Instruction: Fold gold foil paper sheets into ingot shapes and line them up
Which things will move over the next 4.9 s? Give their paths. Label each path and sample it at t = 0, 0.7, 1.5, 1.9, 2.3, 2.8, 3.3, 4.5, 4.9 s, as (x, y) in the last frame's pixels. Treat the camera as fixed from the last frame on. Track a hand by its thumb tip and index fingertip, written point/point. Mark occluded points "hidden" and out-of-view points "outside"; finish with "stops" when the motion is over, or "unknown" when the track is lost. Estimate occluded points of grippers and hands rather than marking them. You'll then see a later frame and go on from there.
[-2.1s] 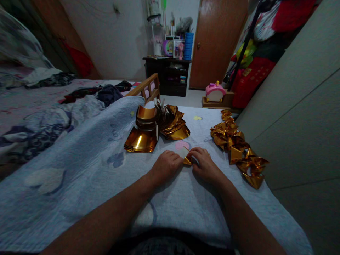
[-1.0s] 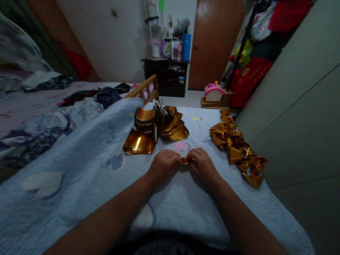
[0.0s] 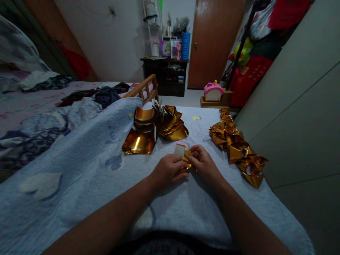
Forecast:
gold foil paper sheet: (184, 156) (183, 165) (185, 162) (185, 162) (183, 162) stops
left hand: (190, 175)/(187, 169) (179, 154)/(175, 153) (180, 162)/(185, 164) (177, 163)/(182, 164) (179, 164)/(185, 164) (178, 163)/(185, 162) (179, 168)/(184, 163) (179, 164)/(183, 164) (180, 164)/(184, 164)
right hand: (187, 157)/(189, 153) (191, 159)/(188, 151) (194, 157)/(191, 158) (192, 159)/(188, 161) (179, 176)/(180, 166) (180, 171)/(178, 162) (182, 167)/(181, 165) (185, 164)/(183, 168) (186, 164)/(185, 167)

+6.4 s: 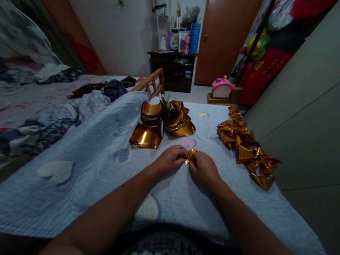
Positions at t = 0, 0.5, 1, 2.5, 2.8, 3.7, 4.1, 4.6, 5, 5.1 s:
gold foil paper sheet: (189, 157) (189, 157) (190, 156) (193, 155) (192, 155) (192, 157) (192, 157) (191, 159) (191, 167) (192, 163)
left hand: (186, 160)/(189, 160) (187, 161)/(189, 161) (186, 162)/(189, 160) (189, 161)/(188, 157) (188, 161)/(189, 157) (186, 161)/(189, 159) (190, 160)/(193, 150) (194, 162)/(192, 156) (192, 158)/(192, 153) (190, 155)/(190, 154)
right hand: (192, 160)/(189, 161) (191, 160)/(189, 159) (193, 165)/(185, 167) (195, 158)/(199, 146) (189, 160)/(194, 143) (202, 153)/(201, 152) (199, 152)/(197, 154) (195, 153)/(198, 151) (192, 157)/(194, 153) (194, 153)/(196, 148)

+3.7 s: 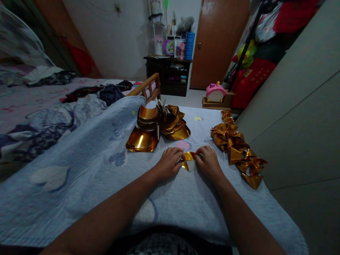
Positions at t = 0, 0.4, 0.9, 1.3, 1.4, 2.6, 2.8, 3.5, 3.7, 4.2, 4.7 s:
gold foil paper sheet: (188, 159) (187, 160) (186, 161) (186, 169) (187, 165) (185, 168) stops
left hand: (181, 164)/(184, 162) (185, 163)/(188, 152) (189, 164)/(187, 159) (187, 161)/(187, 156) (185, 158)/(185, 157) (183, 161)/(185, 160) stops
right hand: (197, 155)/(195, 155) (194, 155)/(192, 157) (190, 156)/(193, 154) (187, 159)/(189, 156) (189, 156)/(191, 151) (191, 156)/(191, 153) (191, 156)/(192, 154) (190, 158)/(189, 155) (191, 158)/(190, 157) (191, 160)/(189, 161) (188, 162)/(186, 163)

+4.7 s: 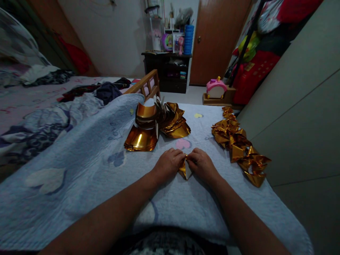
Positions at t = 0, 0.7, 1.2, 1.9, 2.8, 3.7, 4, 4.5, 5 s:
left hand: (183, 161)/(186, 158) (184, 162)/(187, 158) (183, 163)/(187, 157) (183, 163)/(187, 157) (184, 163)/(187, 157) (182, 163)/(187, 157) (183, 162)/(188, 158) (183, 163)/(182, 163) (183, 169)/(184, 168)
right hand: (189, 160)/(186, 162) (188, 160)/(185, 162) (189, 161)/(185, 164) (188, 161)/(184, 164) (191, 160)/(185, 160) (199, 164)/(191, 167) (196, 160)/(194, 164) (192, 158)/(189, 158) (189, 158)/(188, 157)

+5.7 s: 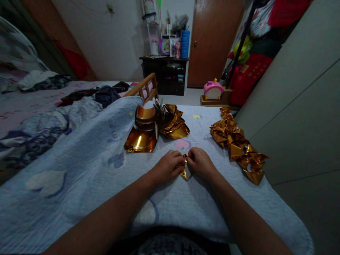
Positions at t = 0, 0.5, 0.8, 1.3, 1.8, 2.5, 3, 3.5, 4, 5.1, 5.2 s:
gold foil paper sheet: (185, 168) (186, 168) (187, 167) (187, 161) (184, 155) (182, 154) (183, 156) stops
left hand: (184, 168)/(184, 167) (181, 169)/(183, 169) (184, 172)/(185, 171) (183, 170)/(186, 168) (176, 162)/(181, 160) (176, 158)/(179, 158) (178, 162)/(181, 160) (177, 160)/(177, 163) (176, 158)/(177, 158) (181, 160)/(179, 161) (182, 160)/(177, 165)

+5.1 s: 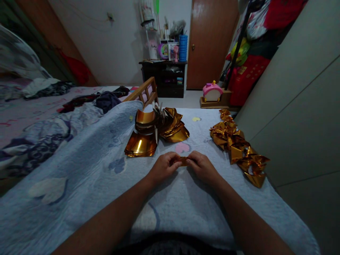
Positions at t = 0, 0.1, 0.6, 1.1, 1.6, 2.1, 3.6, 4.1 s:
right hand: (187, 160)/(187, 165) (188, 160)/(187, 165) (184, 167)/(187, 168) (187, 164)/(190, 166) (191, 160)/(192, 165) (191, 160)/(190, 159) (186, 161)/(188, 156) (199, 161)/(196, 156)

